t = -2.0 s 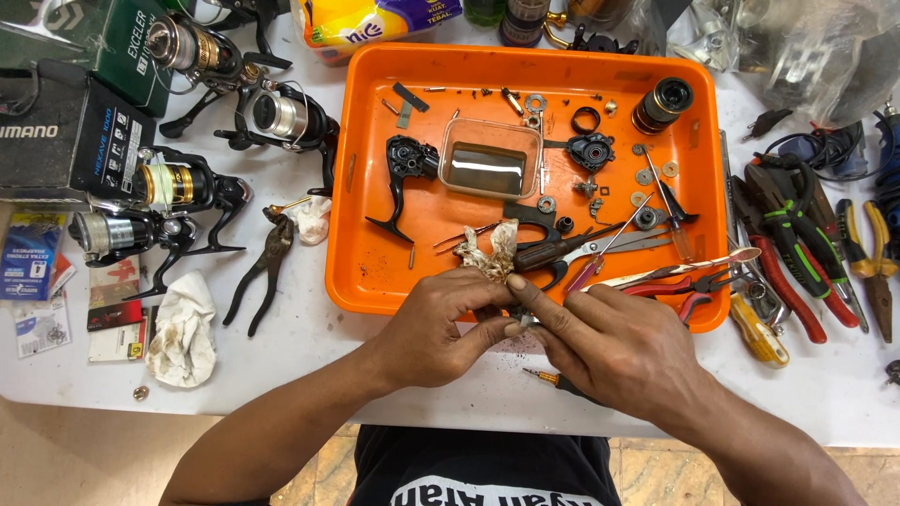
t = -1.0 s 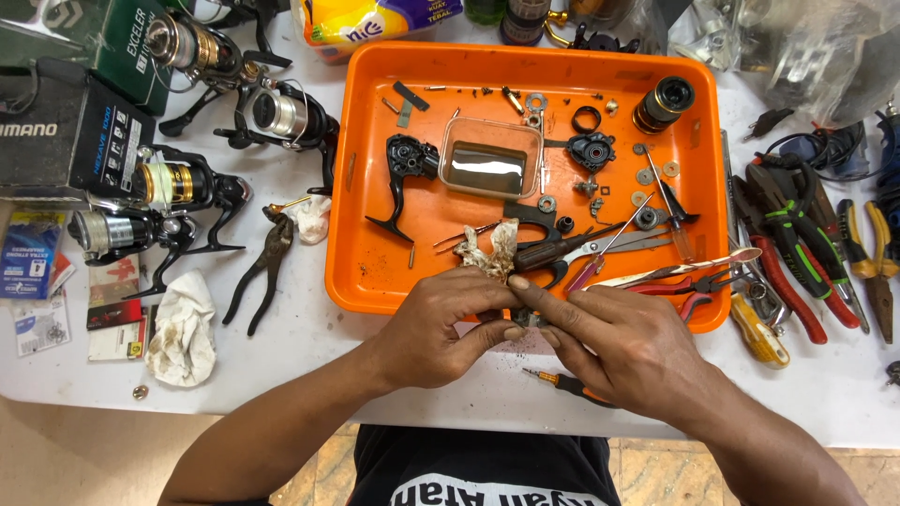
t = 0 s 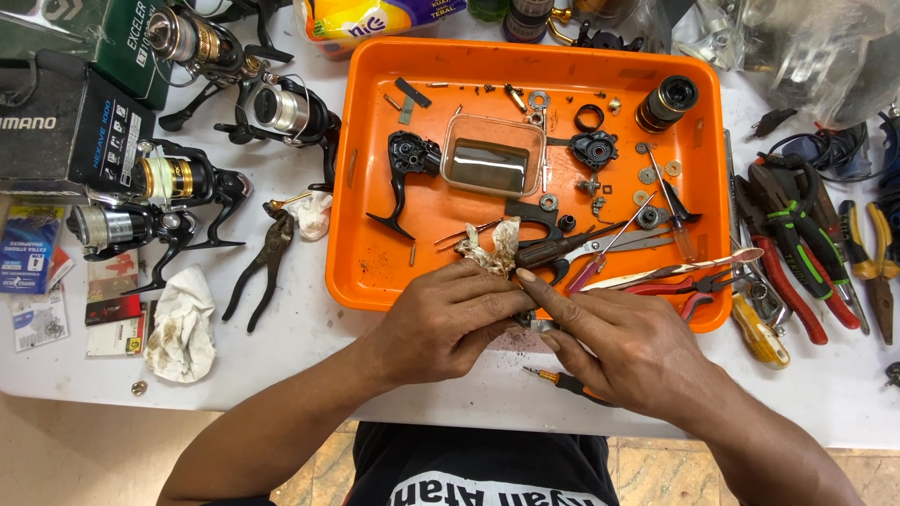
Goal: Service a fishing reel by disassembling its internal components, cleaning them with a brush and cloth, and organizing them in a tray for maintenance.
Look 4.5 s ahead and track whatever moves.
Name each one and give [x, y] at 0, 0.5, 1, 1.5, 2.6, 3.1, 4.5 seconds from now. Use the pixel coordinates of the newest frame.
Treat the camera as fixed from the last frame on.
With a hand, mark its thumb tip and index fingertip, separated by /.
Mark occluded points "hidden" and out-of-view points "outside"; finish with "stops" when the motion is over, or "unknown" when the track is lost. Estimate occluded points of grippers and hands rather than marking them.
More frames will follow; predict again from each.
small grey metal reel part: [525, 319] [525, 322] [525, 321] [530, 325] [533, 331] stops
yellow and black utility knife: [543, 326] [542, 329] [562, 306] [551, 329] [557, 322] [556, 330] [556, 330]
left hand: [518, 318]/[535, 299] [518, 322]/[538, 303] [523, 328]/[536, 300] [528, 326]/[543, 310] [531, 337]/[543, 321] [530, 337]/[544, 324] [532, 337]/[550, 324]
right hand: [547, 332]/[529, 276] [548, 338]/[528, 279] [575, 318]/[561, 295] [548, 335]/[553, 322] [548, 342]/[553, 319] [546, 343]/[554, 326] [546, 343]/[558, 329]

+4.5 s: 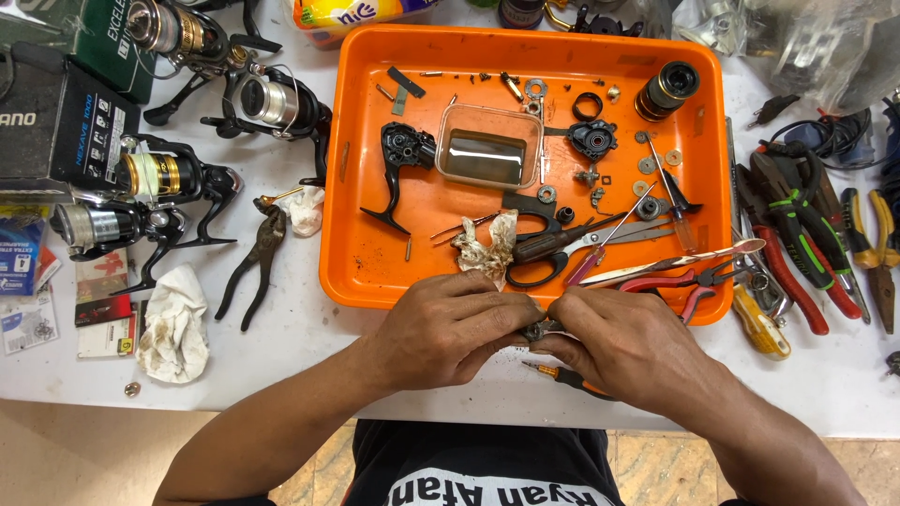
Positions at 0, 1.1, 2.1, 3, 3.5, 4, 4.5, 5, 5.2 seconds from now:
left hand: [527, 333]/[546, 320] [522, 325]/[551, 314] [524, 331]/[539, 311] [530, 337]/[537, 312] [531, 339]/[536, 317] [529, 328]/[531, 308] [527, 333]/[524, 319] stops
right hand: [542, 338]/[555, 324] [539, 341]/[556, 329] [539, 347]/[586, 339] [536, 345]/[580, 342] [537, 347]/[580, 339] [547, 332]/[582, 323] [540, 337]/[577, 322] [539, 329]/[575, 329] [542, 334]/[574, 331]

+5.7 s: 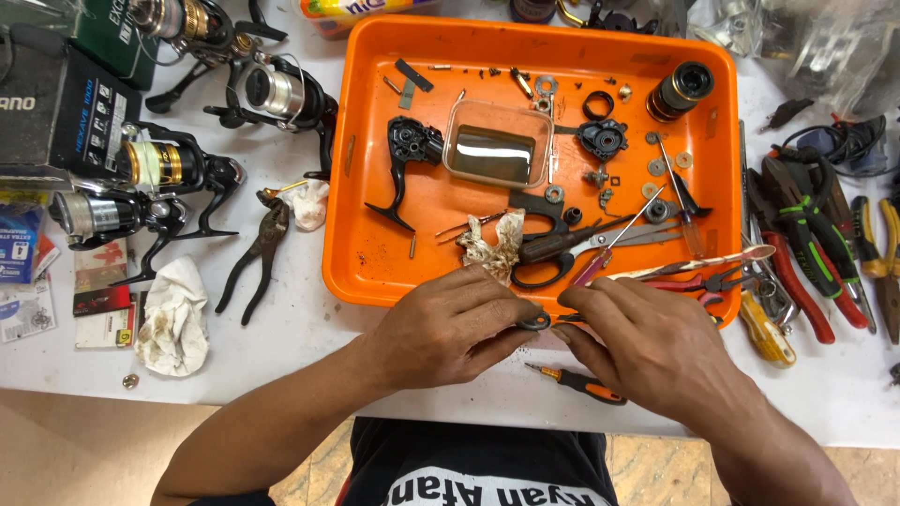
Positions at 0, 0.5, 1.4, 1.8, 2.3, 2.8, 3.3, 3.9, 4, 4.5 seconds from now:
yellow and black utility knife: [570, 318] [570, 332] [559, 328] [548, 326] [554, 326] [549, 325] [545, 321] stops
left hand: [539, 332]/[532, 314] [544, 342]/[537, 317] [525, 324]/[536, 297] [524, 320]/[531, 298] [518, 312]/[528, 291] stops
right hand: [555, 329]/[569, 300] [560, 333]/[562, 316] [562, 334]/[540, 294] [564, 329]/[540, 300] [554, 325]/[531, 288] stops

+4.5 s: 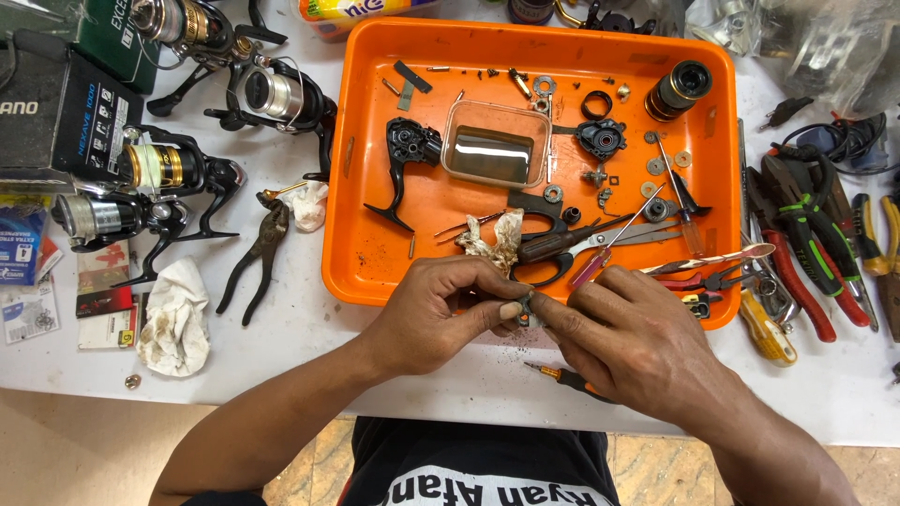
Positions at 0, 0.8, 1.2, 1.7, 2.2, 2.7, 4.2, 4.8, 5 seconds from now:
small grey metal reel part: [523, 312] [524, 309] [524, 308] [523, 309] [525, 311] [526, 310] [537, 343] stops
yellow and black utility knife: [541, 323] [539, 320] [539, 325] [538, 320] [539, 319] [579, 299] [556, 351] stops
left hand: [515, 310]/[525, 293] [516, 313]/[521, 292] [513, 308]/[521, 290] [515, 309]/[525, 294] [516, 313]/[527, 295] [517, 316]/[530, 288] [526, 342]/[543, 326] stops
right hand: [552, 321]/[528, 295] [553, 318]/[529, 292] [548, 325]/[526, 288] [550, 322]/[530, 291] [552, 319]/[529, 294] [584, 308]/[565, 264] [531, 369]/[580, 350] stops

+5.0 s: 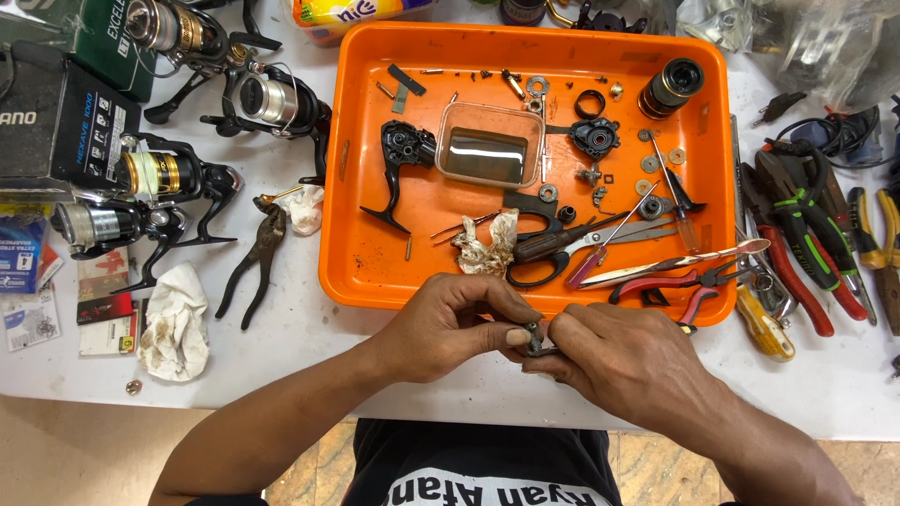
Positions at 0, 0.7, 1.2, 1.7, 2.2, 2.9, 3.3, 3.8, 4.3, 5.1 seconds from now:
yellow and black utility knife: [550, 350] [547, 348] [547, 346] [559, 338] stops
left hand: [524, 340]/[537, 322] [524, 333]/[532, 320] [525, 333]/[532, 319] [523, 326]/[526, 314] [525, 327]/[524, 319] [526, 330]/[524, 324] [527, 331]/[519, 324] [527, 338]/[522, 331] [524, 333]/[514, 327] [529, 338]/[530, 328]
right hand: [528, 364]/[575, 350] [526, 360]/[574, 349] [525, 360]/[575, 346] [531, 365]/[586, 341] [532, 356]/[585, 346] [536, 352]/[592, 344] [541, 352]/[592, 342] [537, 352]/[596, 342] [537, 351]/[597, 341] [535, 361]/[589, 340]

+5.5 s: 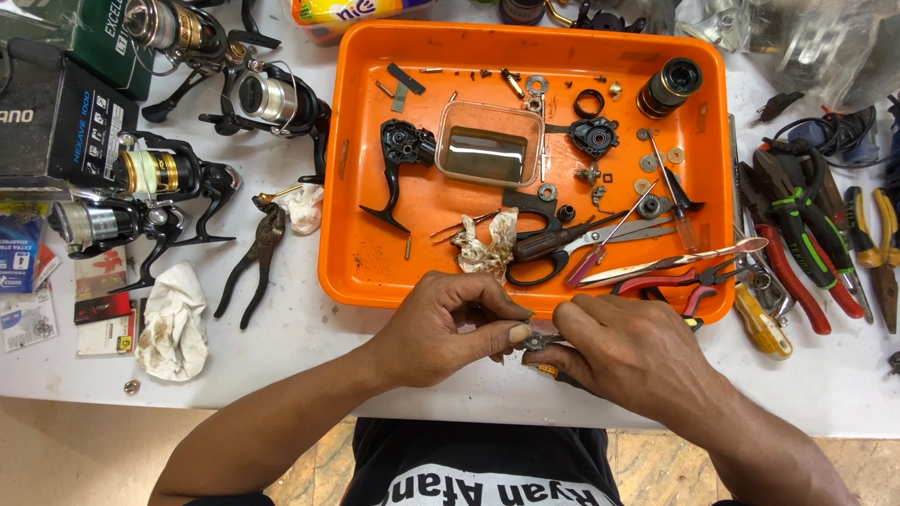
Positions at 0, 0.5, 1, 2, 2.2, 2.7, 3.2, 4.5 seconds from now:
left hand: [527, 335]/[526, 326] [526, 335]/[533, 323] [529, 340]/[545, 328] [528, 345]/[537, 336] [526, 345]/[535, 336] [527, 346]/[536, 337] [526, 342]/[534, 335] [523, 336]/[533, 322]
right hand: [531, 357]/[586, 339] [526, 367]/[581, 337] [526, 372]/[572, 341] [521, 379]/[575, 348] [520, 378]/[574, 349] [518, 379]/[575, 346] [521, 375]/[574, 351] [521, 370]/[584, 340]

